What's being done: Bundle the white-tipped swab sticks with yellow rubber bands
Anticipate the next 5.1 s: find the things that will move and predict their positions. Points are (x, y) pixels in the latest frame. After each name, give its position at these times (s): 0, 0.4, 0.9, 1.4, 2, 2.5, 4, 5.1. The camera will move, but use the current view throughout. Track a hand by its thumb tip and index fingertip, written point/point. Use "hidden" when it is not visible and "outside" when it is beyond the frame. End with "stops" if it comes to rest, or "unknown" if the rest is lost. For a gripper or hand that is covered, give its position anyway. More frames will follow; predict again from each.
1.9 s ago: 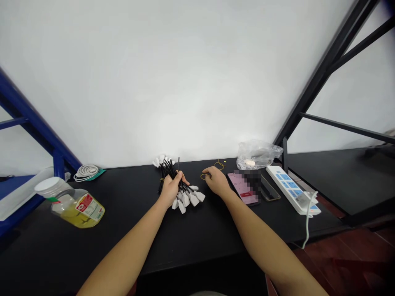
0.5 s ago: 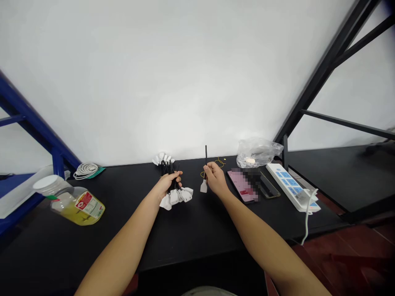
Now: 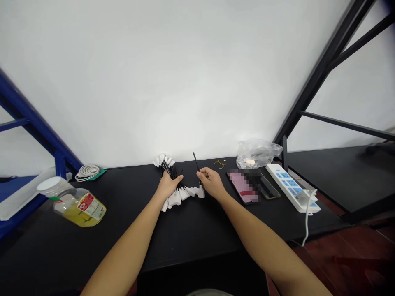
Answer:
small bunch of white-tipped swabs: (164, 165) (164, 165) (164, 165) (163, 168) (153, 166) (146, 166) (177, 194) (173, 194)
single white-tipped black swab: (199, 175) (197, 177) (198, 182) (198, 182) (201, 183) stops
yellow rubber band: hidden hidden hidden hidden hidden hidden (188, 179) (210, 168)
left hand: (182, 176)/(175, 169) (178, 172)/(166, 164) (174, 170)/(174, 164) (167, 178)/(161, 174) (151, 165)/(153, 159) (146, 162)/(143, 157) (184, 185)/(185, 168) (180, 185)/(187, 170)
right hand: (198, 173)/(199, 176) (197, 176)/(197, 176) (198, 181)/(197, 175) (197, 181)/(196, 178) (202, 174)/(199, 173) (205, 175)/(203, 174) (191, 177)/(190, 180) (211, 167)/(211, 169)

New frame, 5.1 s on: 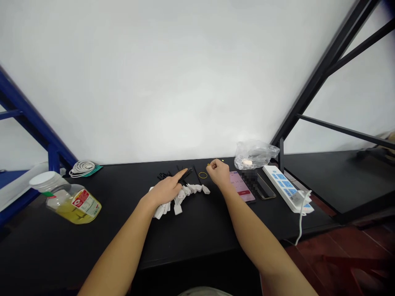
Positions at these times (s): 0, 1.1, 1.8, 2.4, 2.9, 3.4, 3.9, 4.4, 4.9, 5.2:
small bunch of white-tipped swabs: (172, 191) (150, 175) (142, 182) stops
single white-tipped black swab: hidden (159, 198) (159, 198) (159, 200) (159, 202) (165, 173) (193, 176) (194, 183) (194, 184) (202, 180)
yellow rubber band: (209, 167) (203, 174) hidden hidden hidden hidden hidden hidden hidden hidden
left hand: (179, 183)/(186, 168) (150, 182)/(156, 183) (132, 197)/(144, 195) (186, 175)/(183, 180) (166, 185)/(161, 189) (171, 168)/(169, 169) (196, 176)/(191, 170) (193, 180)/(191, 182) (194, 183)/(186, 188) (180, 207)/(178, 200)
right hand: (210, 166)/(210, 168) (207, 175)/(208, 176) (200, 180)/(201, 180) (201, 182)/(202, 184) (203, 181)/(204, 183) (200, 174)/(201, 173) (195, 179)/(199, 178) (194, 182)/(198, 184) (196, 189)/(200, 188) (201, 184)/(200, 182)

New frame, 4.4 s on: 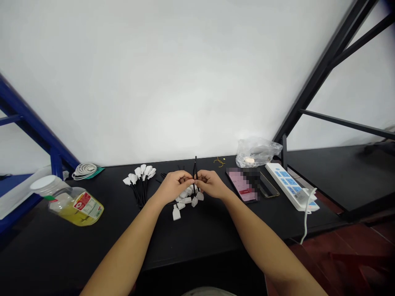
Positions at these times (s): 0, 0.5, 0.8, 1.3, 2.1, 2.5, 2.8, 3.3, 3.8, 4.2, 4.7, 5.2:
single white-tipped black swab: (194, 183) (195, 185) (203, 180) (202, 180) hidden hidden hidden hidden hidden hidden hidden hidden
left hand: (193, 180)/(192, 182) (194, 183)/(186, 188) (182, 208)/(179, 201) (180, 214)/(181, 213) (194, 189)/(200, 192) (196, 186)/(196, 186) (198, 185)/(196, 185) (171, 188)/(162, 190) (180, 179)/(179, 181) (175, 167)/(173, 166) (195, 178)/(190, 178) (199, 186)/(195, 188)
right hand: (194, 182)/(199, 184) (197, 189)/(200, 188) (202, 184)/(201, 183) (202, 179)/(199, 179) (198, 172)/(196, 175) (207, 172)/(197, 176) (199, 174)/(199, 176) (199, 172)/(199, 170) (195, 175)/(194, 178) (195, 174)/(195, 178) (197, 174)/(196, 182) (195, 178)/(195, 180)

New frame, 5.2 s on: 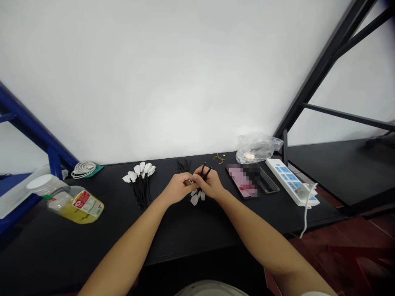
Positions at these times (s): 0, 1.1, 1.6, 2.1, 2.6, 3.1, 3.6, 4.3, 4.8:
large bunch of white-tipped swabs: (185, 173) (185, 173) (185, 173) (185, 173) (198, 185) stops
left hand: (199, 183)/(195, 185) (193, 185)/(193, 185) (198, 195)/(195, 196) (196, 191)/(195, 193) (189, 175)/(186, 180) (186, 176)/(182, 180) (190, 180)/(188, 178) (182, 170)/(179, 177) (173, 180)/(174, 177)
right hand: (194, 175)/(195, 176) (193, 178)/(197, 173) (193, 172)/(196, 165) (195, 173)/(204, 156) (194, 173)/(194, 174) (193, 177)/(190, 174) (192, 174)/(191, 176) (193, 180)/(194, 181) (194, 177)/(191, 174)

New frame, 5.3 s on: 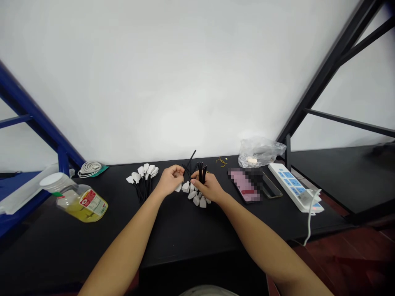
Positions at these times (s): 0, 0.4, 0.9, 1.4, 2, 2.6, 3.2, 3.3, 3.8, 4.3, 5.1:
large bunch of white-tipped swabs: (200, 187) (201, 188) (200, 188) (200, 188) (200, 187) (201, 185) (203, 184) (203, 184) (199, 188) (197, 189) (179, 179)
left hand: (183, 179)/(184, 175) (195, 182)/(189, 184) (186, 176)/(186, 173) (192, 180)/(185, 181) (189, 173)/(186, 177) (188, 182)/(189, 181) (184, 180)/(186, 175) (188, 180)/(190, 177) (203, 202)/(200, 183) (206, 193)/(205, 193) (186, 171)/(185, 172)
right hand: (192, 181)/(192, 178) (195, 178)/(194, 180) (193, 182)/(193, 183) (190, 183)/(192, 182) (193, 180)/(193, 181) (197, 176)/(196, 173) (197, 175)/(197, 171) (196, 175)/(198, 169) (193, 182)/(194, 183) (198, 184)/(195, 173) (193, 184)/(194, 179)

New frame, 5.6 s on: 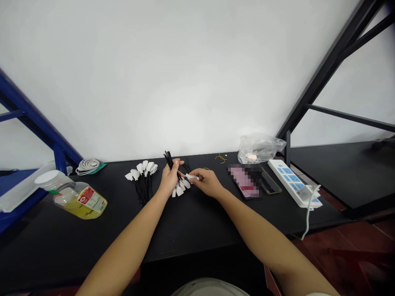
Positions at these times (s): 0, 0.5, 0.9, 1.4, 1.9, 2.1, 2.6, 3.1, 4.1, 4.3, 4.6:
left hand: (178, 159)/(181, 163) (179, 159)/(181, 167) (187, 164)/(185, 173) (184, 163)/(183, 176) (185, 166)/(186, 166) (186, 166)/(187, 165) (182, 161)/(185, 170) (182, 161)/(182, 169) (183, 163)/(183, 163) (183, 163)/(182, 161) (183, 162)/(185, 167)
right hand: (191, 178)/(190, 175) (191, 182)/(187, 179) (190, 189)/(188, 185) (199, 177)/(199, 172) (205, 179)/(202, 173) (209, 166)/(208, 162) (189, 186)/(188, 184) (195, 182)/(192, 177) (193, 183)/(188, 178) (196, 179)/(196, 177) (203, 165)/(203, 165)

